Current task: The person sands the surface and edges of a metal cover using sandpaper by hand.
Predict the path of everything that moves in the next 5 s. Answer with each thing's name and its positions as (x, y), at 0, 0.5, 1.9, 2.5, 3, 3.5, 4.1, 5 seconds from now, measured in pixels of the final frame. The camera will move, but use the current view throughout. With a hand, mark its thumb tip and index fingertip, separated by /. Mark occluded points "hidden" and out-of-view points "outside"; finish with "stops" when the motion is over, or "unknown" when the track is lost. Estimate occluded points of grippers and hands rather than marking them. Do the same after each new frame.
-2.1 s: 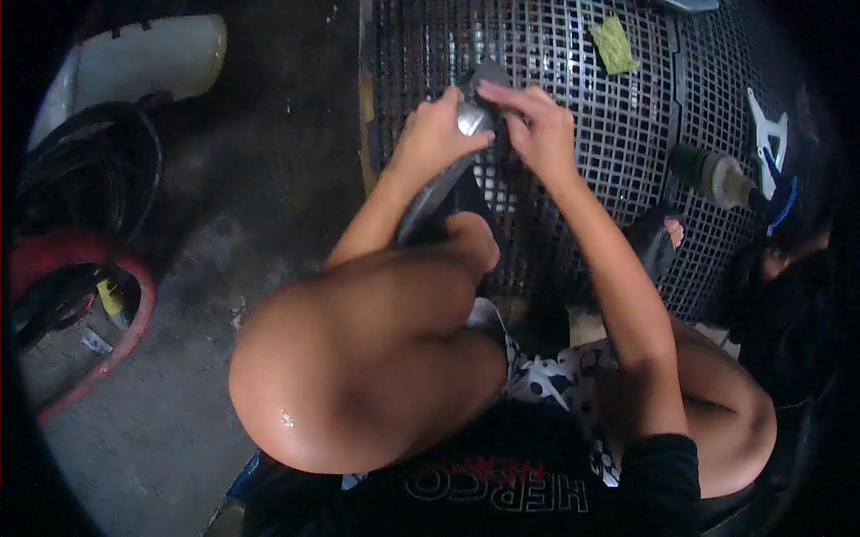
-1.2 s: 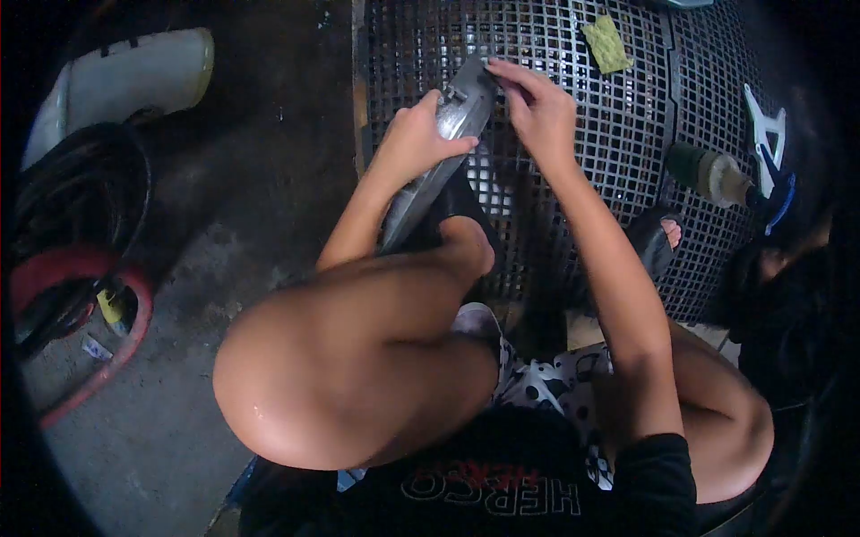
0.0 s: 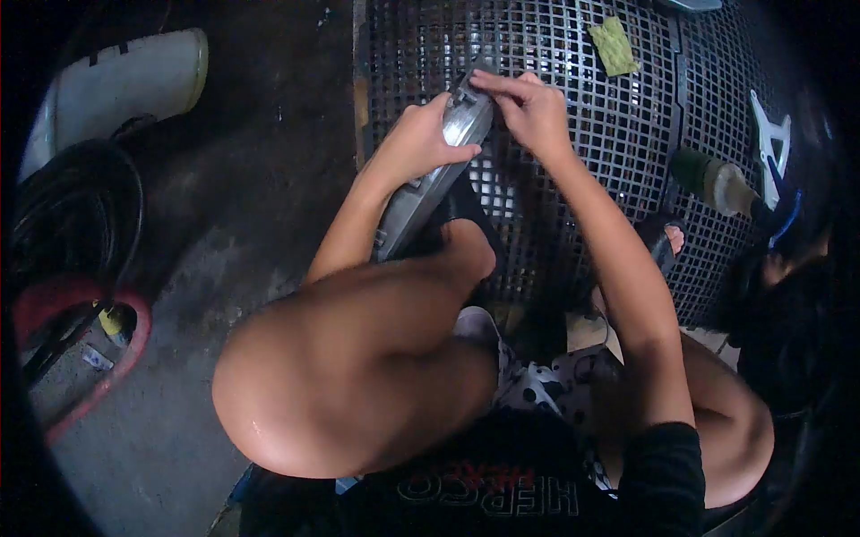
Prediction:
silver metal Honda engine cover: (421, 184) (421, 178) (404, 172) (400, 173) (394, 170) (402, 170) (396, 171) (389, 169)
small gray sandpaper piece: (481, 71) (476, 68) (470, 69) (452, 78) (452, 69) (460, 64) (441, 71) (435, 72)
left hand: (476, 150)/(454, 106) (473, 144)/(452, 103) (455, 144)/(414, 105) (449, 143)/(413, 102) (440, 151)/(408, 118) (447, 141)/(410, 107) (442, 140)/(412, 111) (437, 135)/(408, 103)
right hand: (496, 91)/(475, 74) (493, 70)/(479, 55) (494, 75)/(474, 65) (485, 83)/(454, 74) (485, 87)/(462, 71) (477, 69)/(455, 60) (465, 87)/(431, 80) (459, 96)/(431, 86)

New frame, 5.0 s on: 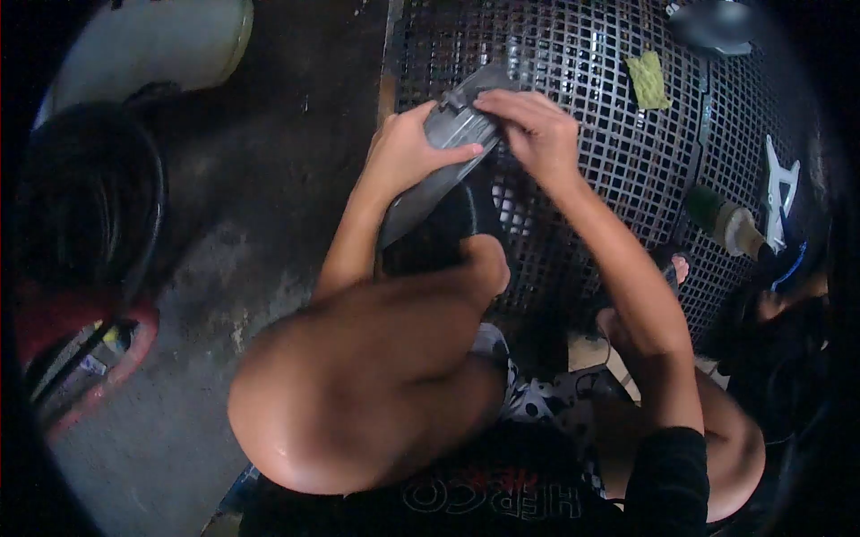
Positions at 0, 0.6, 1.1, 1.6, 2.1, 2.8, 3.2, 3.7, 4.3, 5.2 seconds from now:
silver metal Honda engine cover: (423, 176) (436, 178) (436, 175) (430, 177) (433, 177) (445, 180) stops
small gray sandpaper piece: (488, 83) (510, 80) (505, 72) (463, 87) (492, 83) (511, 80) (499, 77) (506, 74) (507, 83) (514, 88)
left hand: (480, 148)/(449, 110) (497, 145)/(461, 111) (493, 145)/(453, 111) (488, 146)/(460, 106) (492, 146)/(462, 114) (503, 152)/(471, 117) (500, 146)/(464, 113) (502, 143)/(466, 112) (502, 148)/(466, 113) (503, 149)/(467, 123)
right hand: (507, 111)/(483, 97) (536, 94)/(516, 76) (518, 79)/(512, 64) (481, 92)/(480, 64) (498, 103)/(496, 88) (523, 86)/(515, 59) (516, 92)/(493, 66) (526, 80)/(504, 53) (531, 95)/(511, 77) (508, 73)/(520, 72)

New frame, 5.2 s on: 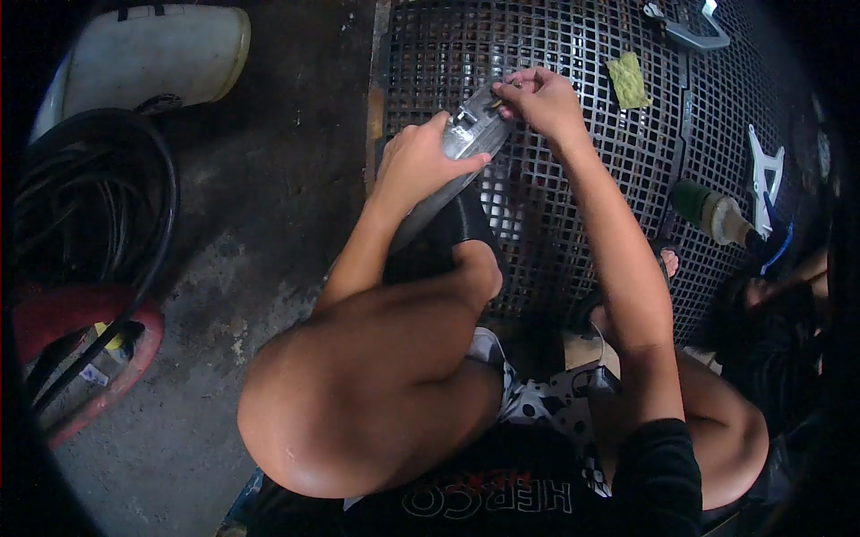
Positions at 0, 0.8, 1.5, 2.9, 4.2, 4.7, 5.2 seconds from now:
right hand: (491, 83)/(502, 81) (490, 80)/(503, 70) (495, 80)/(513, 72) (502, 93)/(493, 82) (507, 103)/(508, 92) (506, 108)/(506, 97) (490, 118)/(494, 110)

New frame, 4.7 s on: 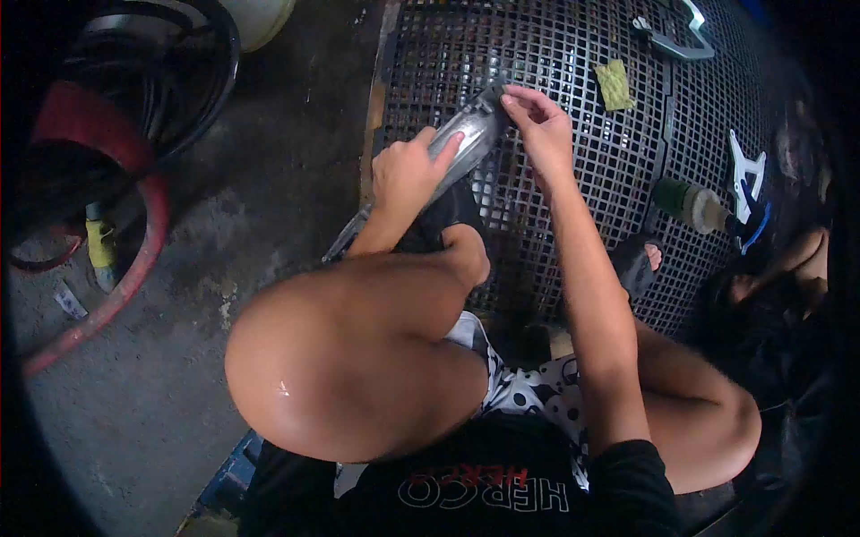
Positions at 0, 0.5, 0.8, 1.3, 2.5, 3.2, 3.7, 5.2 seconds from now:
small gray sandpaper piece: (497, 95) (496, 92) (492, 98) (496, 95) (493, 88) (482, 92) (487, 100) (481, 78)
left hand: (459, 135)/(430, 142) (456, 132)/(430, 140) (458, 132)/(431, 139) (456, 129)/(430, 141) (450, 117)/(430, 132) (455, 124)/(436, 139) (455, 124)/(435, 137) (448, 119)/(430, 133)
right hand: (503, 97)/(503, 88) (488, 104)/(492, 97) (485, 95)/(490, 89) (486, 106)/(490, 101) (503, 79)/(508, 76) (483, 89)/(488, 85) (483, 93)/(491, 87) (473, 70)/(481, 69)

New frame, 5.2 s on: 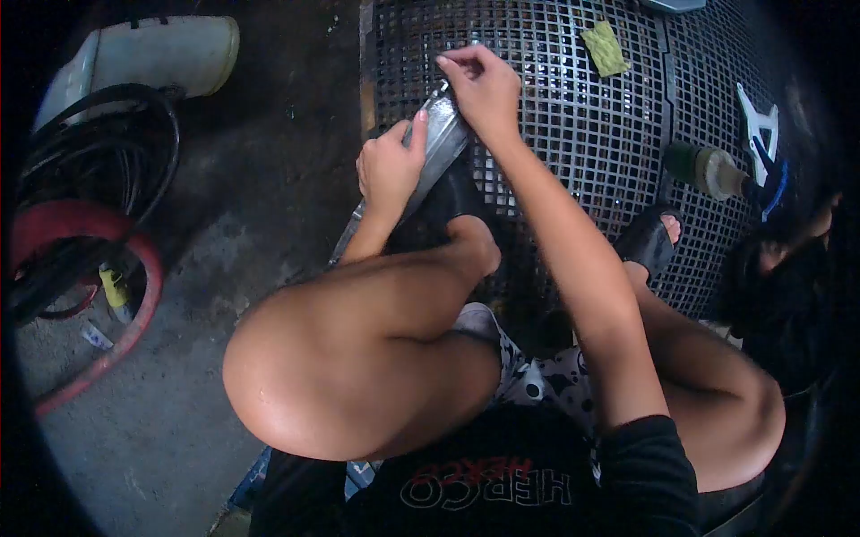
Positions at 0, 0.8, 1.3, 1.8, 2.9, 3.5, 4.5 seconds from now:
silver metal Honda engine cover: (408, 170) (418, 161) (423, 149) (415, 140) (408, 141) stops
small gray sandpaper piece: (450, 63) (559, 97) (534, 113) (517, 118) (466, 122) (474, 105) (476, 108)
left hand: (424, 112)/(411, 128) (407, 124)/(404, 127) (415, 108)/(401, 110) (424, 112)/(386, 89) (428, 105)/(378, 89) (430, 107)/(377, 91) (430, 106)/(378, 97)
right hand: (440, 56)/(449, 54) (560, 82)/(559, 77) (535, 98)/(535, 93) (517, 104)/(518, 100) (462, 117)/(470, 115) (471, 106)/(478, 109) (469, 106)/(477, 113)

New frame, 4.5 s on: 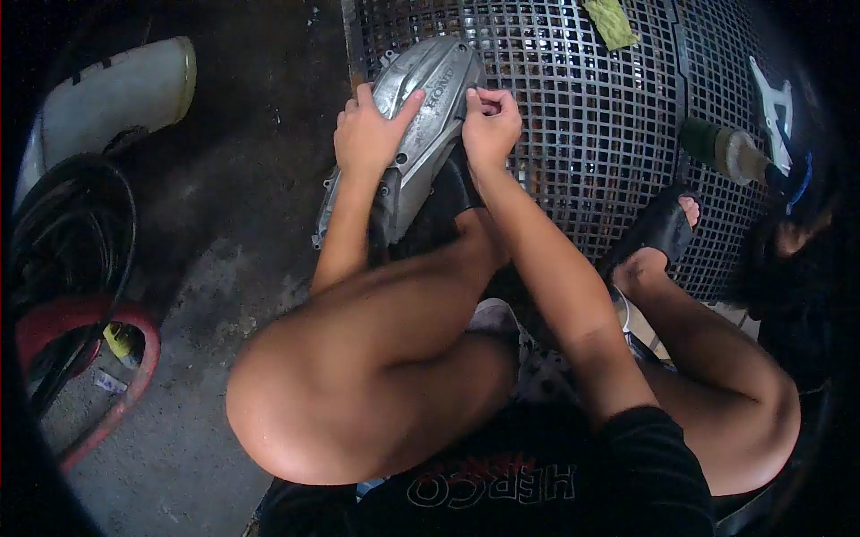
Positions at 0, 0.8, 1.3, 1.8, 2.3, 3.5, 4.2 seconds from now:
small gray sandpaper piece: (476, 91) (476, 87) (488, 62) (487, 62) (483, 55) (466, 59) (478, 55)
left hand: (425, 94)/(368, 88) (420, 89)/(367, 81) (409, 85)/(369, 81) (408, 85)/(366, 83) (409, 89)/(368, 84) (410, 91)/(370, 88) (426, 101)/(373, 86)
right hand: (468, 89)/(478, 96) (468, 82)/(474, 88) (488, 50)/(495, 54) (486, 53)/(492, 54) (480, 46)/(488, 46) (466, 53)/(476, 57) (476, 46)/(487, 53)

